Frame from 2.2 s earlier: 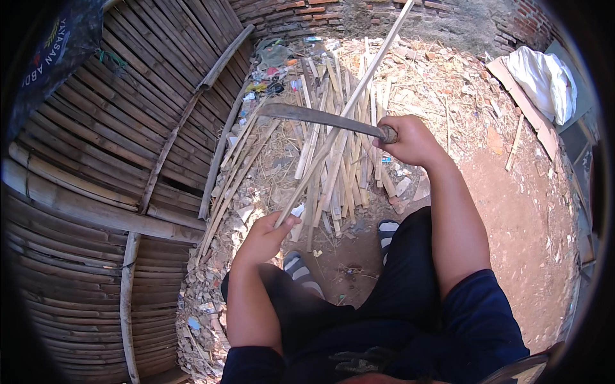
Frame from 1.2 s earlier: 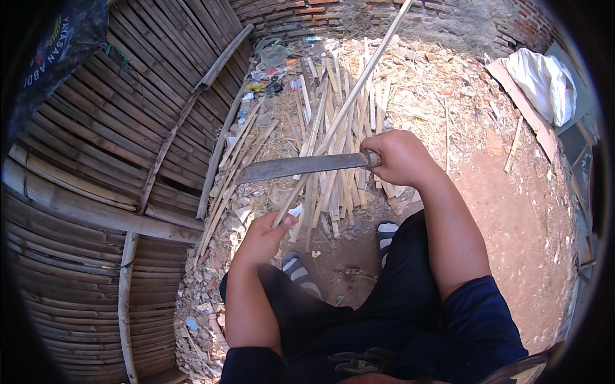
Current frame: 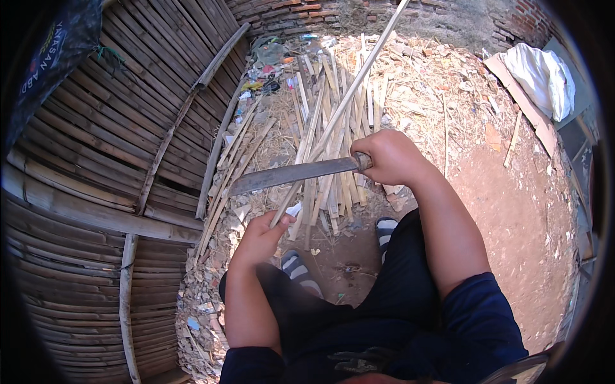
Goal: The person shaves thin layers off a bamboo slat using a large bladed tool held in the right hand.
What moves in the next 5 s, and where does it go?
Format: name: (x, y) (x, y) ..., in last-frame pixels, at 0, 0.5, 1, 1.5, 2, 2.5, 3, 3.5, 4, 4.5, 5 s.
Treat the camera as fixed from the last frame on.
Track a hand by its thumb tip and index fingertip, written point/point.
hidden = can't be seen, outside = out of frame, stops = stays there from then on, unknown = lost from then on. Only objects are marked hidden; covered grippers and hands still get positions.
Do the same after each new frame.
machete with wooden handle: (309, 170) (312, 160) (356, 80) (350, 85) (307, 149) (311, 154) (314, 156) (315, 153) (316, 149) (328, 127) (329, 133)
long bamboo slat: (342, 107) (339, 105) (334, 106) (326, 108) (310, 110) (336, 109) (345, 110) stops
left hand: (289, 218)/(293, 221) (290, 217)/(293, 219) (288, 216)/(292, 220) (285, 216)/(289, 219) (275, 211)/(279, 212) (285, 217)/(290, 219) stops
right hand: (365, 163)/(367, 152) (361, 162)/(364, 153) (380, 127)/(386, 121) (379, 130)/(384, 126) (360, 152)/(363, 144) (360, 152)/(367, 142) (362, 158)/(368, 147) (362, 158)/(370, 147) (364, 158)/(371, 147) (372, 152)/(375, 139) (372, 159)/(377, 147)

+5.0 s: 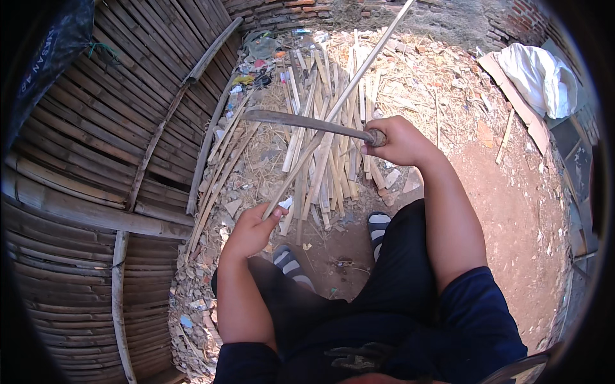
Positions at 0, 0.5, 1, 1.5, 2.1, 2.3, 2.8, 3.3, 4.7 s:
machete with wooden handle: (322, 126) (333, 102) (328, 114) (333, 109) (322, 136) (365, 69) (361, 72) (350, 83) (331, 93)
long bamboo slat: (338, 104) (338, 104) (332, 103) (333, 103) (330, 105) (333, 102) (334, 102) (328, 100) (311, 99)
left hand: (281, 212)/(284, 214) (282, 210)/(284, 212) (281, 210)/(283, 213) (281, 210)/(284, 213) (280, 209)/(283, 212) (280, 211)/(282, 213) (279, 211)/(282, 213) (276, 209)/(279, 210) (273, 203)/(275, 203)
right hand: (365, 152)/(370, 141) (370, 140)/(377, 132) (369, 149)/(375, 141) (370, 149)/(376, 139) (368, 158)/(371, 142) (378, 127)/(385, 123) (376, 127)/(384, 124) (371, 136)/(380, 131) (362, 143)/(372, 134)

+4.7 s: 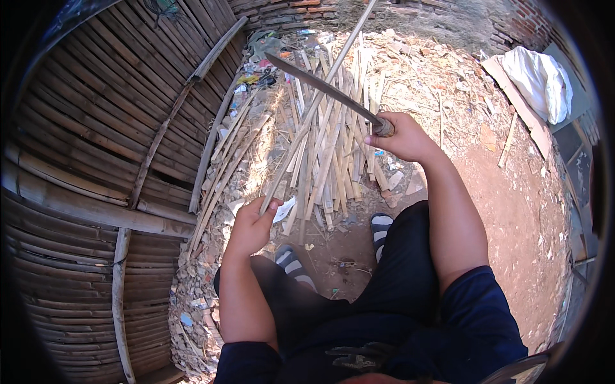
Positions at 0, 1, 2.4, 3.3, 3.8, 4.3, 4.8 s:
machete with wooden handle: (336, 94) (308, 146) (328, 92) (311, 115) (295, 143) (310, 122) (301, 144)
long bamboo slat: (317, 100) (317, 100) (305, 102) (305, 102) (293, 102) (300, 102) (300, 103)
left hand: (277, 203)/(280, 203) (270, 198)/(269, 194) (268, 194)/(268, 191) (270, 194)/(270, 194) (270, 192)/(269, 193) (272, 192)/(272, 192) (280, 190)/(277, 187)
right hand: (366, 144)/(376, 135) (356, 173)/(360, 157) (351, 151)/(361, 144) (350, 163)/(354, 151) (344, 174)/(344, 159) (351, 174)/(356, 164) (352, 185)/(357, 176)

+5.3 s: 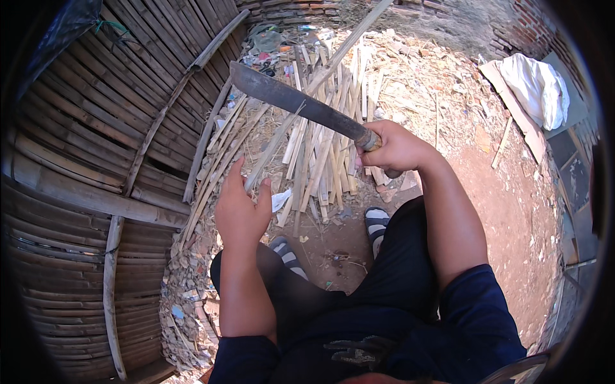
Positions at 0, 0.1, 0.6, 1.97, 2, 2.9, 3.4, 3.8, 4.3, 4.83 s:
machete with wooden handle: (312, 109) (314, 108) (316, 105) (315, 119) (315, 118) (344, 83) (343, 81) (307, 121) (321, 94) (303, 135)
long bamboo slat: (313, 86) (316, 88) (314, 88) (315, 93) (316, 92) (312, 97) (310, 95) (304, 93) stops
left hand: (264, 180)/(243, 162) (265, 181)/(249, 172) (266, 175)/(260, 173) (279, 174)/(269, 165) (280, 175)/(267, 164) (260, 175)/(251, 164) (260, 174)/(253, 162) (263, 169)/(256, 162) (263, 169)/(255, 161) (267, 165)/(259, 163)
right hand: (359, 165)/(363, 154) (361, 163)/(365, 152) (363, 156)/(369, 146) (363, 172)/(365, 160) (363, 172)/(365, 159) (373, 155)/(377, 144) (373, 152)/(378, 141) (357, 178)/(358, 167) (359, 163)/(356, 152) (357, 180)/(359, 172)

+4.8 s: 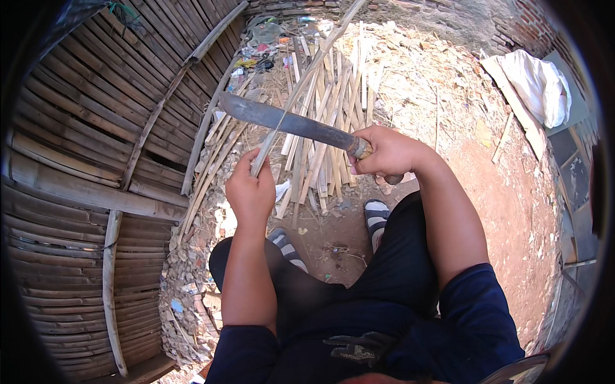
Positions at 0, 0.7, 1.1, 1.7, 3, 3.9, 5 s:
machete with wooden handle: (302, 126) (295, 134) (383, 49) (415, 49) (414, 52) (418, 50) (304, 111)
long bamboo slat: (301, 84) (293, 85) (293, 83) (352, 99) (330, 104) (340, 107) (316, 91)
left hand: (265, 156)/(257, 154) (264, 156)/(255, 149) (267, 158)/(260, 157) (315, 177)/(307, 164) (229, 138)/(200, 130) (241, 154)/(209, 138) (301, 176)/(286, 169)
right hand: (357, 172)/(358, 163) (353, 172)/(354, 162) (366, 102)/(377, 104) (362, 75)/(373, 83) (359, 68)/(371, 74) (365, 71)/(377, 77) (354, 136)/(364, 121)

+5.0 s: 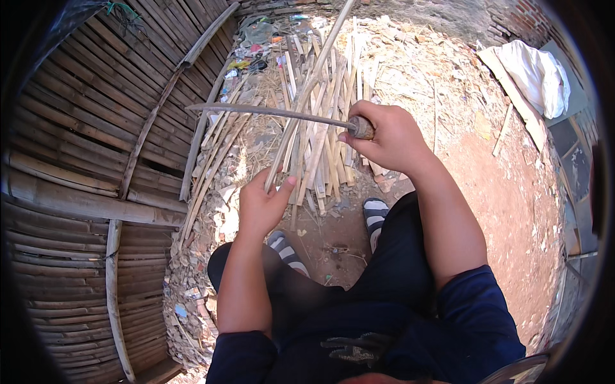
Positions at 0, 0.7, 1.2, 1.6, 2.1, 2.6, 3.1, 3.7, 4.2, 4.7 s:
machete with wooden handle: (293, 114) (285, 127) (289, 121) (280, 154) (289, 144) (305, 111) (325, 80) (318, 91) (339, 65) (330, 71)
long bamboo slat: (306, 91) (291, 89) (302, 90) (300, 89) (318, 83) (320, 82) (316, 83) (321, 85) stops
left hand: (294, 180)/(279, 172) (270, 178)/(252, 171) (273, 181)/(256, 175) (273, 181)/(257, 176) (276, 184)/(263, 180) (279, 186)/(263, 181) (278, 188)/(262, 184) (281, 192)/(265, 184) stops
right hand: (346, 137)/(356, 121) (347, 130)/(352, 118) (347, 126)/(354, 118) (345, 141)/(346, 131) (352, 142)/(353, 129) (355, 134)/(362, 123) (364, 118)/(370, 111) (364, 123)/(368, 113) (367, 112)/(372, 103) (361, 111)/(377, 106)

